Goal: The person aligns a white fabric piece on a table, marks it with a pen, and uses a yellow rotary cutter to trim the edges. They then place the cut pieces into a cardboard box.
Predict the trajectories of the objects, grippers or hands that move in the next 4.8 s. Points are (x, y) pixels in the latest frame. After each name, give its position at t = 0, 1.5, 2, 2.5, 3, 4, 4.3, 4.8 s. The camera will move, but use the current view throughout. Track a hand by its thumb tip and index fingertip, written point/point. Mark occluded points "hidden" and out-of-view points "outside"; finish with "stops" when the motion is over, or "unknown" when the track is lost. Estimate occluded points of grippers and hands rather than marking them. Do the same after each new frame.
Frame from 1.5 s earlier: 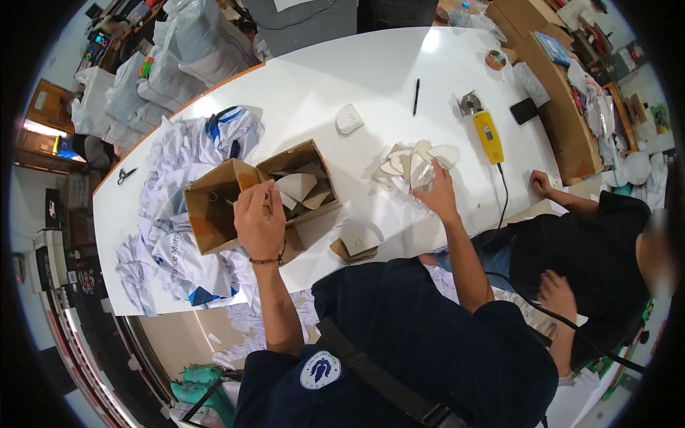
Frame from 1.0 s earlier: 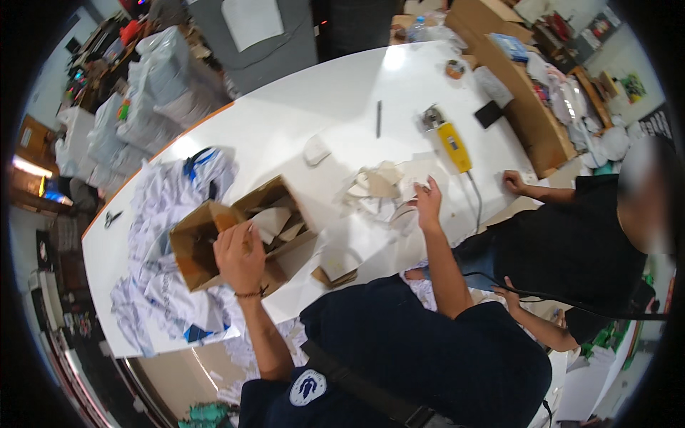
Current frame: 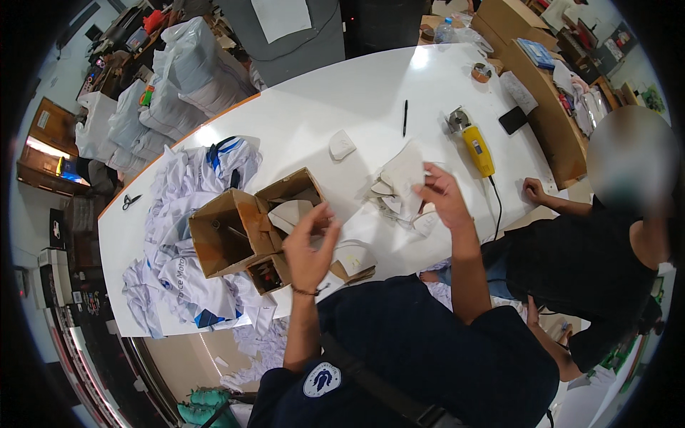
large beige pattern piece: (404, 177) (305, 209) (305, 209) (305, 209) hidden hidden hidden hidden
white pattern piece with black handwriting: hidden (437, 176) (434, 169) (345, 236) (295, 217) (280, 215) hidden hidden
curved off-white pattern piece: (426, 223) (426, 223) (426, 223) (424, 221) (423, 220) (307, 218) (291, 211) (277, 220)
cream paper pattern piece: hidden hidden hidden hidden hidden (401, 227) (370, 222) (340, 227)
left hand: (334, 222)/(327, 211) (333, 251)/(330, 240) (344, 255)/(340, 239) (330, 239)/(328, 228) (282, 232)/(278, 217) (282, 233)/(287, 225) (287, 224)/(282, 215) (314, 248)/(316, 240)
right hand: (414, 191)/(410, 170) (434, 184)/(441, 167) (436, 179)/(435, 175) (403, 221)/(404, 205) (423, 233)/(430, 207) (410, 229)/(408, 222) (383, 224)/(378, 211) (367, 223)/(364, 216)

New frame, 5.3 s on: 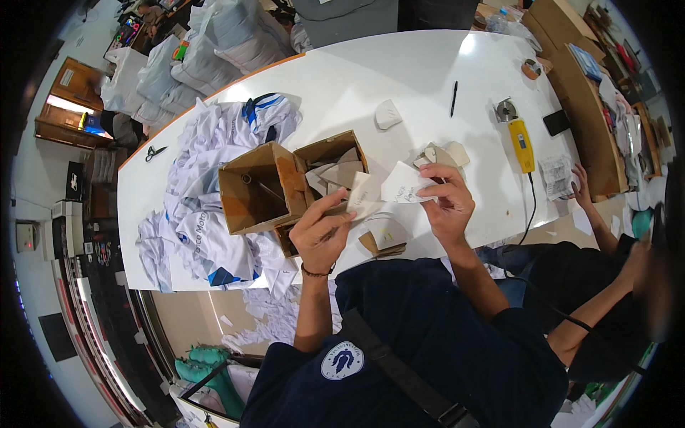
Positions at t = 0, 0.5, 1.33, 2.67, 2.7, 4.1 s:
white labeled pattern piece: (404, 184) (346, 177) hidden hidden hidden hidden
tan cardboard pattern piece: hidden hidden (392, 191) (337, 183) (337, 183) hidden
cream pattern piece with yellow mark: hidden hidden hidden (399, 202) (393, 200) (332, 175)
pale beige pattern piece: hidden hidden (453, 157) (435, 167) (438, 165) hidden
left hand: (351, 216)/(351, 213) (339, 206)/(341, 202) (378, 206)/(372, 192) (383, 219)/(380, 204) (378, 217)/(375, 203) (364, 217)/(355, 199)
right hand: (417, 196)/(419, 194) (428, 179)/(432, 159) (410, 196)/(404, 189) (443, 184)/(442, 185) (445, 182)/(444, 183) (421, 161)/(419, 154)

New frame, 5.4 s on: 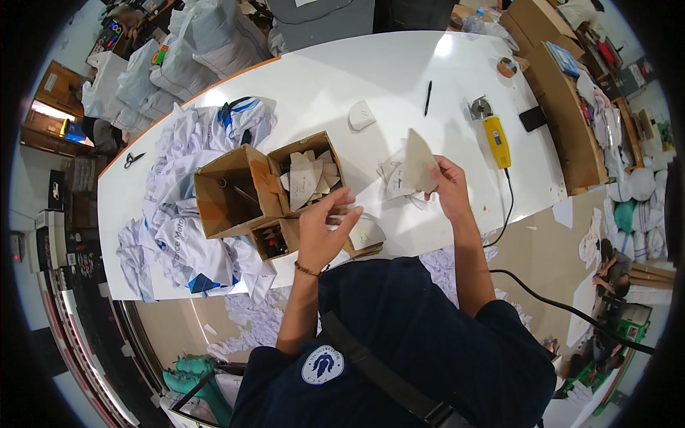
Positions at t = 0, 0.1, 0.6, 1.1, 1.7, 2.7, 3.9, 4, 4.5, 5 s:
gray-brown triangular pattern piece: (418, 163) (396, 179) (286, 188) (299, 172) (299, 172) (299, 172) hidden hidden hidden hidden
white curved pattern piece: (398, 182) (398, 182) (398, 182) (414, 177) (376, 194) (314, 186) (314, 186) (314, 186) hidden hidden
off-white triangular pattern piece: hidden hidden hidden hidden hidden (394, 171) (322, 170) stops
white pattern piece with blue lettering: hidden hidden hidden hidden hidden hidden (397, 159) (400, 161) (306, 184) (306, 184)
left hand: (358, 210)/(350, 190) (368, 204)/(362, 185) (288, 193)/(269, 179) (346, 223)/(334, 202) (356, 207)/(354, 192) (356, 208)/(347, 189) (382, 208)/(373, 186) (383, 205)/(374, 183) (378, 198)/(373, 177) (383, 189)/(383, 176)
right hand: (429, 167)/(420, 163) (413, 179)/(402, 175) (421, 175)/(429, 164) (424, 179)/(424, 177) (412, 170)/(406, 168) (404, 179)/(401, 167) (406, 168)/(417, 166) (401, 153)/(412, 157) (393, 177)/(404, 164) (409, 197)/(427, 180)

